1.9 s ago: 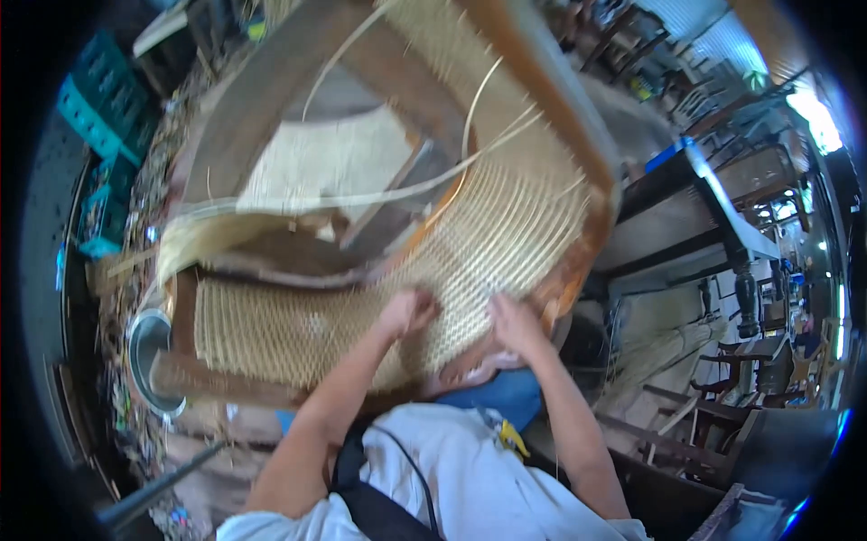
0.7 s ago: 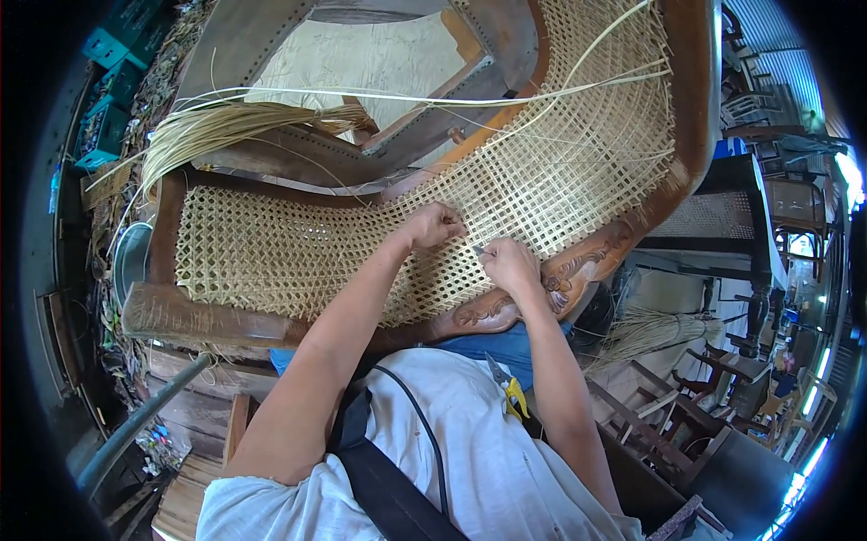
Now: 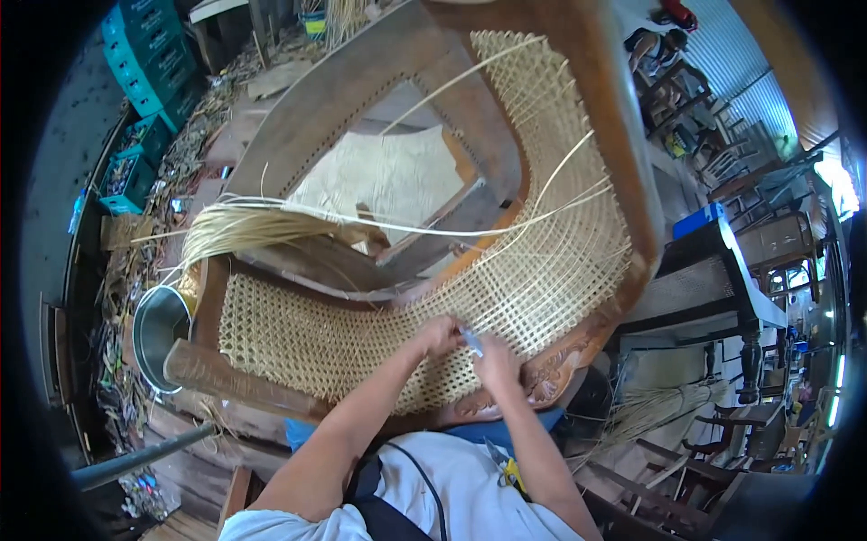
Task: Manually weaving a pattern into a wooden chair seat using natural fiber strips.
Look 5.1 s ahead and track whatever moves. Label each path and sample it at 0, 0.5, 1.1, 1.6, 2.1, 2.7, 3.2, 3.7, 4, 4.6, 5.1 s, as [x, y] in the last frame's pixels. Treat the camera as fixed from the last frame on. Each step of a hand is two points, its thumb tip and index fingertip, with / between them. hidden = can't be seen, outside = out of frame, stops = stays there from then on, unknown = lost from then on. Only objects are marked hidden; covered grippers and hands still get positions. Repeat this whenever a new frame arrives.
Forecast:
small metal knife: [471, 339] [502, 324] [482, 348] [484, 350] [485, 353] [480, 341] [477, 333] [499, 345] [472, 333] [531, 342] [533, 339]
left hand: [466, 343]/[464, 339] [490, 341]/[491, 343] [471, 339]/[469, 338] [470, 342]/[468, 338] [471, 346]/[470, 339] [469, 350]/[467, 343] [471, 348]/[467, 339] [467, 346]/[468, 336] [462, 344]/[460, 338] [466, 347]/[469, 344] [469, 345]/[474, 340]
right hand: [479, 353]/[485, 344] [501, 341]/[507, 330] [493, 357]/[491, 359] [492, 357]/[493, 356] [497, 360]/[496, 360] [481, 354]/[487, 345] [480, 348]/[489, 337] [494, 355]/[502, 354] [469, 344]/[481, 339] [521, 350]/[529, 349] [524, 353]/[533, 353]

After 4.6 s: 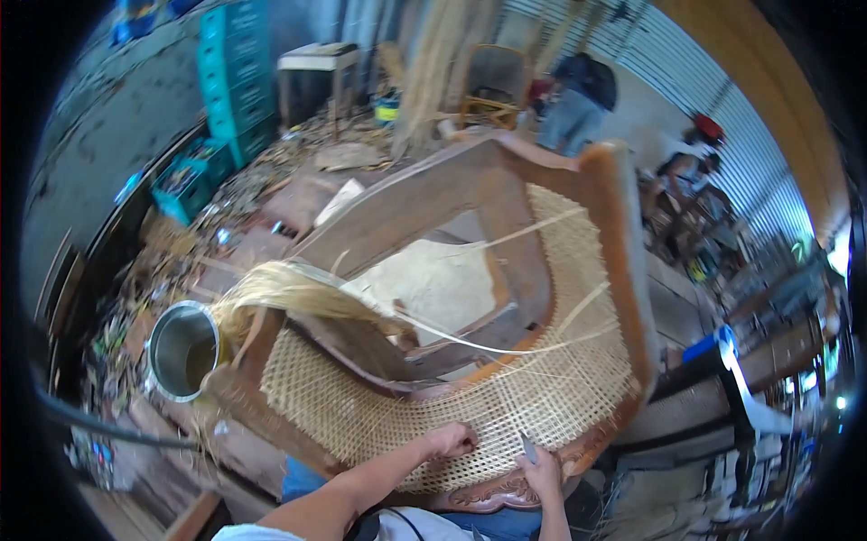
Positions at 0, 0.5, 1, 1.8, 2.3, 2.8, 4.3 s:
small metal knife: [530, 450] [532, 448] [532, 449] [524, 449] [569, 485] [606, 475] [582, 481]
thin cane weaving strand: hidden hidden hidden [513, 454] hidden hidden [493, 471]
left hand: [469, 447]/[472, 445] [472, 447]/[477, 443] [496, 451]/[498, 445] [508, 458]/[508, 457] [510, 458]/[506, 458] [507, 457]/[504, 457] [482, 466]/[479, 468]
right hand: [520, 456]/[527, 456] [522, 460]/[530, 460] [518, 463]/[526, 463] [507, 460]/[515, 462] [568, 464]/[569, 471] [603, 463]/[595, 470] [577, 471]/[570, 484]

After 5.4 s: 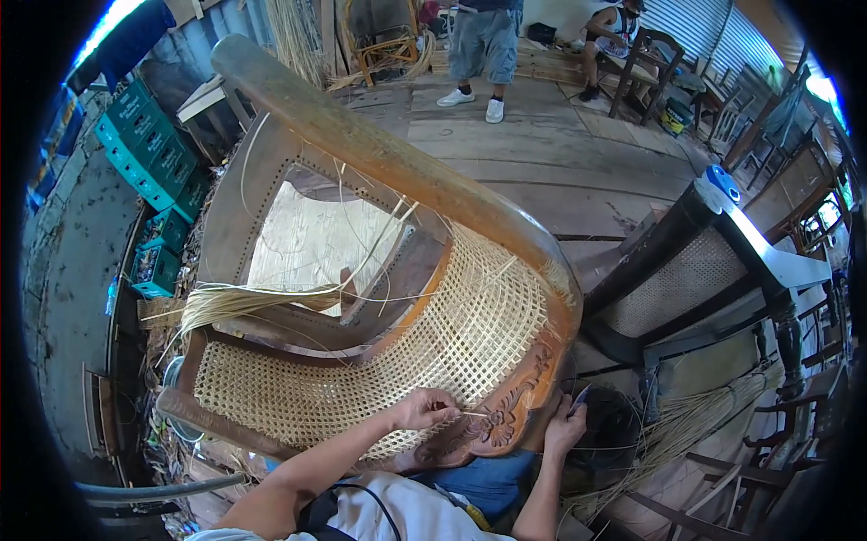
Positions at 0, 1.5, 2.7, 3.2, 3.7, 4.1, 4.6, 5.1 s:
wooden armchair with woven cane: [406, 318] [374, 319] stops
small metal knife: [578, 400] [487, 393] [456, 407] [454, 399] [455, 400] [459, 390] [504, 383] [476, 381]
thin cane weaving strand: [471, 414] [473, 401] [456, 394] [448, 390] [454, 397] [448, 389] [457, 391] [468, 394]
left hand: [456, 414]/[454, 414] [465, 403]/[469, 401] [450, 386]/[450, 387] [445, 383]/[440, 383] [452, 390]/[456, 391] [449, 397]/[450, 393] [445, 399]/[448, 393] [461, 396]/[470, 393]
right hand: [568, 395]/[567, 410] [476, 403]/[487, 406] [463, 412]/[472, 415] [459, 403]/[467, 402] [461, 406]/[466, 407] [461, 405]/[467, 391] [502, 398]/[509, 393] [474, 397]/[484, 392]

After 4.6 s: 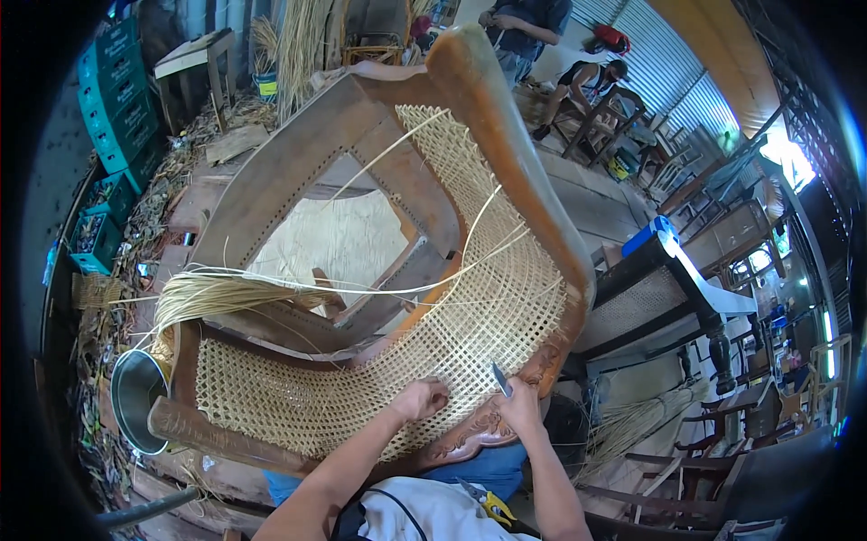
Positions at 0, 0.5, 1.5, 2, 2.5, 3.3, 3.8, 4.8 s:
small metal knife: [503, 381] [486, 379] [656, 358] [532, 394] [473, 403] [469, 406] [468, 390] [491, 376]
left hand: [443, 399]/[444, 394] [468, 394]/[471, 392] [443, 385]/[442, 393] [442, 391]/[444, 395] [449, 382]/[447, 389] [455, 390]/[450, 396] [452, 389]/[449, 388] [453, 397]/[455, 392]
right hand: [502, 395]/[507, 390] [486, 393]/[493, 388] [579, 334]/[620, 338] [536, 350]/[560, 313] [479, 408]/[482, 405] [474, 406]/[477, 409] [471, 403]/[475, 395] [498, 399]/[505, 386]

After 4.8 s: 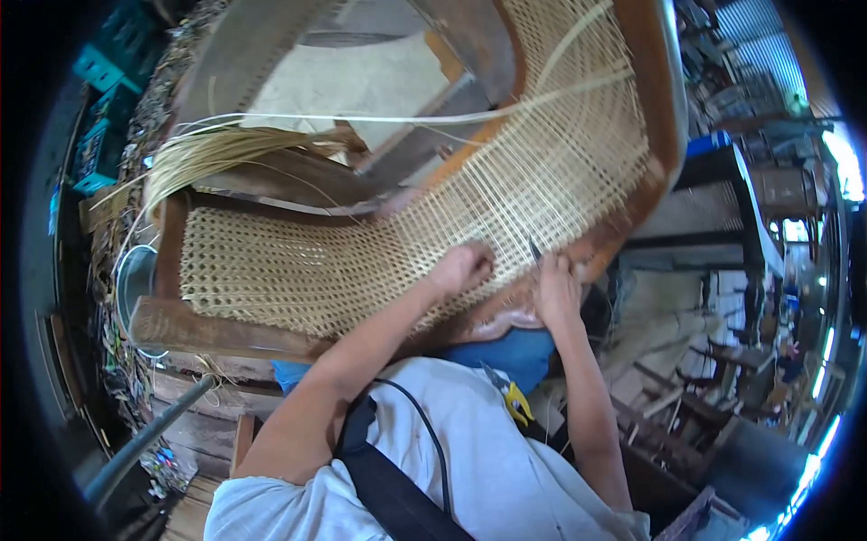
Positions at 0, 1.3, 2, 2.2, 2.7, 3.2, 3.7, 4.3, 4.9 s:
small metal knife: [535, 250] [513, 277] [502, 262] [499, 266] [548, 250] [256, 99] outside [205, 2] [501, 286]
left hand: [489, 267]/[491, 262] [498, 261]/[496, 260] [500, 270]/[496, 265] [497, 272]/[493, 266] [500, 265]/[500, 264] [499, 276]/[504, 255] [505, 276]/[509, 254] [513, 278]/[521, 253] [511, 292]/[526, 262]
right hand: [538, 279]/[548, 265] [521, 285]/[524, 284] [513, 278]/[518, 266] [514, 280]/[516, 271] [549, 277]/[557, 261] [273, 129]/[284, 45] outside [215, 14]/outside [503, 308]/[499, 302]

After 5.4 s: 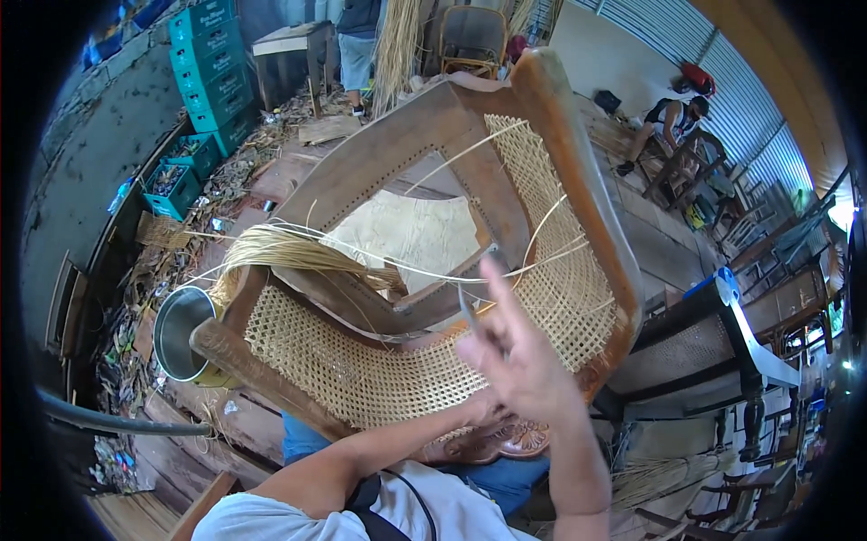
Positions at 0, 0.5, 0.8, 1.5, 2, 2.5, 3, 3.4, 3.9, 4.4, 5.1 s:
small metal knife: [473, 318] [526, 354] [523, 419] [517, 409] [510, 409] [503, 410] [496, 410] [509, 399] [513, 405] [507, 403] [503, 404]
yellow-handled pliers: [493, 512] [493, 512] [493, 512] [493, 512] [493, 512] [493, 512] [477, 503] [523, 469] [519, 451] [516, 446] [504, 442]
thin cane weaving strand: hidden hidden [511, 399] [514, 402] [512, 401] [523, 405] [526, 406] [530, 409] [534, 411] [525, 408] [520, 402]
left hand: [513, 409]/[516, 401] [512, 398]/[516, 397] [506, 395]/[505, 399] [505, 401]/[508, 399] [501, 401]/[504, 397] [496, 404]/[500, 396] [508, 422]/[508, 419] [516, 409]/[519, 401] [520, 410]/[522, 406] [514, 410]/[514, 404] [512, 407]/[513, 402]
right hand: [465, 345]/[491, 270] [533, 369]/[531, 348] [530, 427]/[534, 426] [523, 413]/[527, 416] [519, 408]/[527, 406] [557, 413]/[566, 422] [484, 515]/[487, 490] [503, 468]/[507, 449] [516, 437]/[513, 430] [516, 430]/[523, 413] [497, 430]/[518, 408]

